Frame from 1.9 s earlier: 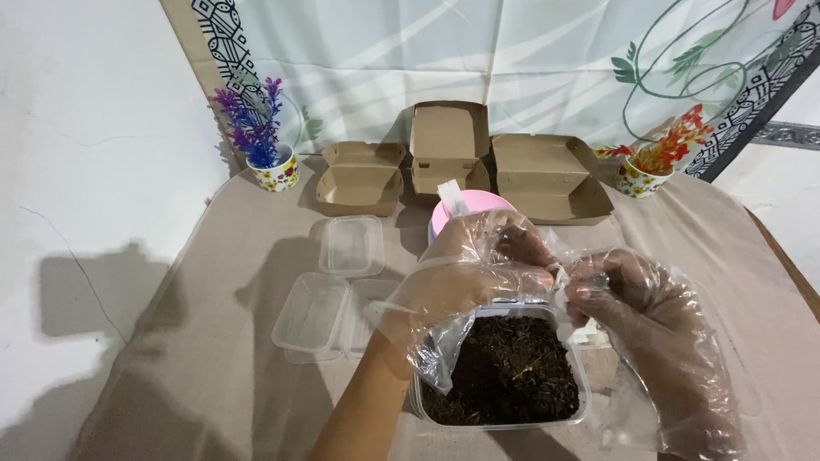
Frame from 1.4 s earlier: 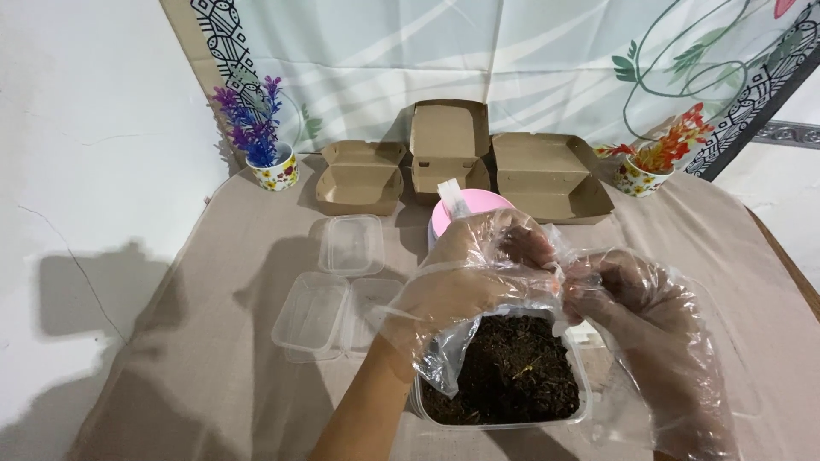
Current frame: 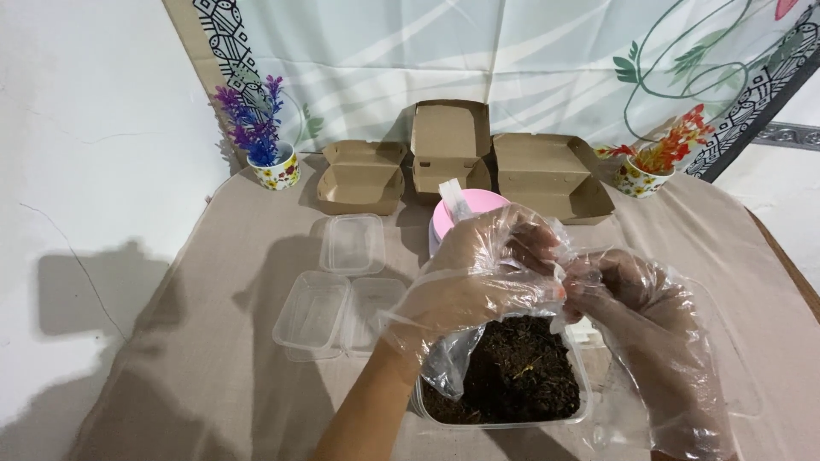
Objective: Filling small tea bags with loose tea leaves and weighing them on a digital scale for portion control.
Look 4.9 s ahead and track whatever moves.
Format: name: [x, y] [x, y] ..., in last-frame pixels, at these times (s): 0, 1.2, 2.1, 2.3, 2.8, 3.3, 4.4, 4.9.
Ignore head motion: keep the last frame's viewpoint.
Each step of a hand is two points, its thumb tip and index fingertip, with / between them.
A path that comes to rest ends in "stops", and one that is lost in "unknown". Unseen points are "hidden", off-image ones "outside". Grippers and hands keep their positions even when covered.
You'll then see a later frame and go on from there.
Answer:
left hand: [557, 291]/[553, 246] [524, 209]/[547, 230] [549, 272]/[548, 227] [545, 278]/[552, 230] [519, 251]/[541, 240] [540, 268]/[540, 256] [545, 279]/[547, 265] [536, 269]/[546, 257]
right hand: [566, 286]/[569, 291] [561, 288]/[559, 293] [559, 285]/[555, 292] [566, 278]/[562, 281] [584, 283]/[577, 292] [599, 279]/[581, 264] [584, 285]/[577, 272] [575, 292]/[567, 275]

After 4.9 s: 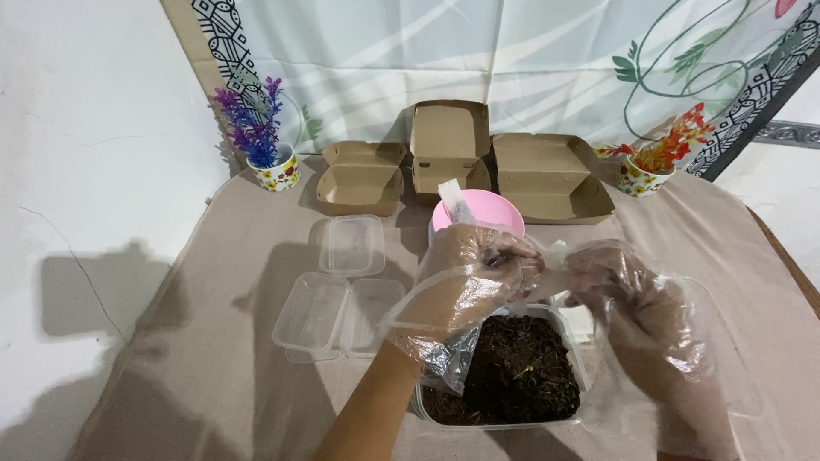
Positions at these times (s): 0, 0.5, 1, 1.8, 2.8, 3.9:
left hand: [535, 268]/[545, 257] [521, 272]/[541, 267] [527, 275]/[548, 273] [532, 281]/[534, 284] [523, 307]/[518, 314] [529, 295]/[508, 312]
right hand: [574, 291]/[566, 275] [583, 278]/[569, 278] [572, 284]/[568, 273] [563, 290]/[554, 283] [550, 295]/[547, 286] [554, 306]/[562, 290]

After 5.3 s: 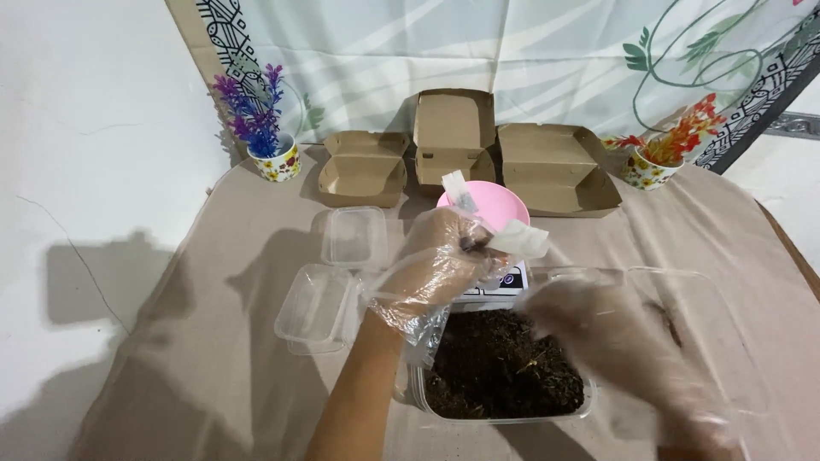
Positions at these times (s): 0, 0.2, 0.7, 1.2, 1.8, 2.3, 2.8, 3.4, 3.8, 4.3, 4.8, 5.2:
small white tea bag: [519, 239] [520, 240] [521, 240] [522, 242] [521, 242] [520, 244] [518, 247] [496, 261] [500, 295] [510, 319] stops
left hand: [500, 262]/[484, 247] [501, 261]/[477, 266] [498, 258]/[471, 271] [497, 260]/[468, 270] [497, 262]/[476, 269] [506, 259]/[456, 265] [503, 260]/[462, 271] [475, 274]/[455, 280] [471, 302]/[479, 285] [472, 315]/[459, 296] [489, 327]/[468, 314] [485, 322]/[469, 314]
right hand: [537, 310]/[517, 304] [486, 362]/[467, 364] [483, 338]/[474, 346] [495, 333]/[496, 336] [492, 375]/[469, 379] [468, 361]/[455, 340] [480, 376]/[474, 372] [501, 351]/[484, 342] [539, 323]/[530, 307] [539, 319]/[534, 304] [546, 324]/[534, 307] [547, 315]/[528, 305]

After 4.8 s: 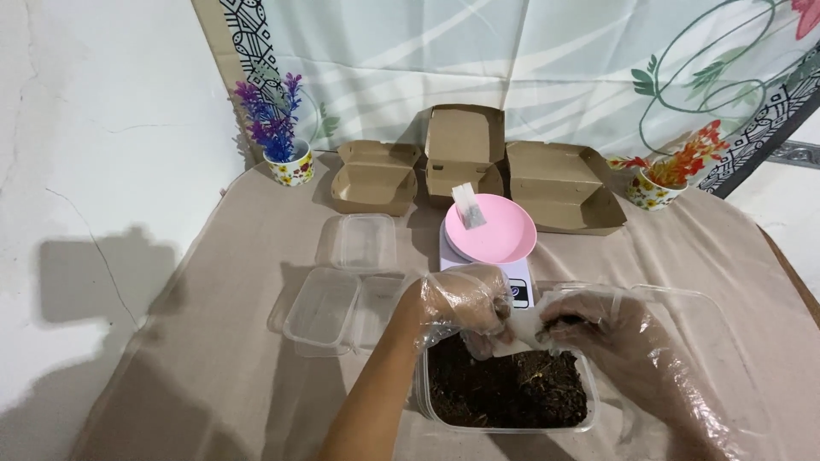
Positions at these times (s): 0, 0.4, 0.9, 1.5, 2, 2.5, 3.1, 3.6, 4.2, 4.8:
small white tea bag: [521, 332] [522, 332] [526, 330] [526, 327] [532, 313] [536, 293] [522, 271] [519, 270] [508, 270] [514, 282]
clear plastic tub of tea leaves: [506, 371] [506, 371] [506, 371] [506, 371] [506, 371] [506, 371] [505, 368] [500, 350] stops
left hand: [499, 335]/[480, 322] [495, 330]/[480, 322] [497, 335]/[491, 327] [490, 323]/[500, 328] [505, 302]/[498, 285] [500, 299]/[497, 279] [501, 287]/[499, 280] [498, 296]/[498, 291] [504, 287]/[508, 283] [476, 294]/[472, 291]
right hand: [555, 334]/[543, 318] [558, 326]/[538, 315] [563, 330]/[556, 307] [564, 319]/[552, 315] [575, 325]/[567, 327] [553, 328]/[554, 344] [499, 315]/[509, 328] [494, 308]/[507, 320] [514, 317]/[511, 315] [534, 302]/[530, 287]

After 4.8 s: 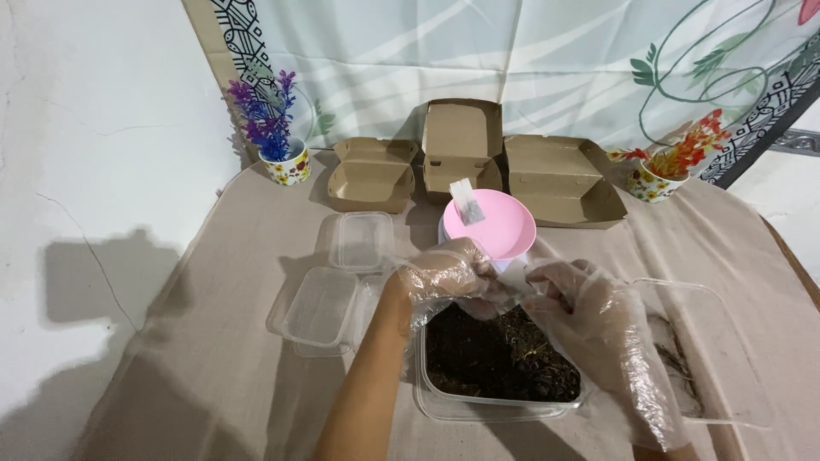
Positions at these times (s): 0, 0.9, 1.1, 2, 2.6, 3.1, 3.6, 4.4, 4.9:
small white tea bag: [514, 277] [517, 303] [518, 303] [517, 309] [515, 303] [516, 303] [516, 296] stops
left hand: [475, 289]/[471, 287] [483, 310]/[495, 299] [490, 312]/[496, 297] [497, 305]/[509, 300] [490, 307]/[508, 282] [499, 300]/[504, 276] [498, 287]/[505, 270] [506, 300]/[521, 295] [521, 304]/[523, 288]
right hand: [534, 297]/[530, 282] [556, 295]/[542, 293] [541, 294]/[540, 290] [538, 295]/[524, 296] [534, 290]/[528, 298] [535, 296]/[525, 297] [549, 293]/[540, 289] [541, 298]/[539, 287] [550, 298]/[541, 285]

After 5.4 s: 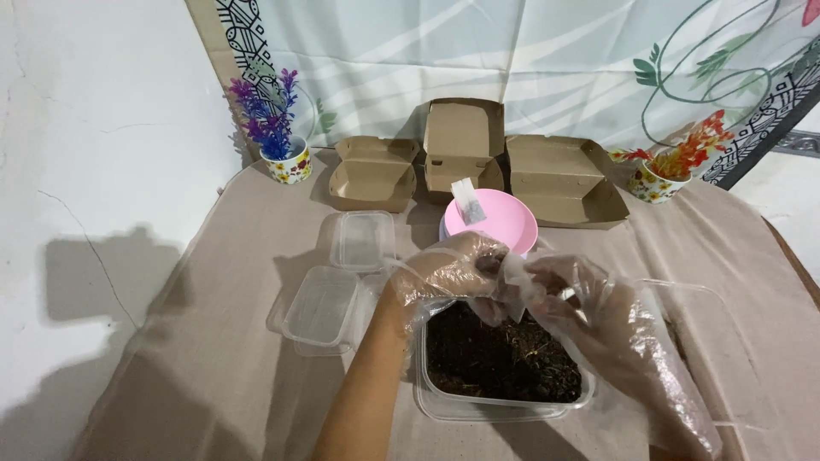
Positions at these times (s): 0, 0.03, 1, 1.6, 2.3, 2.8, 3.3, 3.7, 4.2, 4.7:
small white tea bag: [515, 284] [515, 284] [523, 288] [507, 274] [497, 258] stops
left hand: [513, 294]/[521, 294] [514, 294]/[521, 294] [497, 314]/[513, 309] [482, 293]/[489, 293] [478, 272]/[459, 274] [476, 272]/[455, 274] [474, 272]/[455, 273] [474, 272]/[451, 268] [476, 269]/[452, 270] [468, 267]/[453, 269]
right hand: [535, 297]/[531, 273] [534, 296]/[529, 272] [547, 298]/[544, 289] [550, 292]/[549, 288] [448, 354]/[424, 309] [474, 352]/[464, 350] [478, 345]/[466, 320] [468, 352]/[461, 358] [436, 355]/[438, 321] [489, 338]/[449, 335]

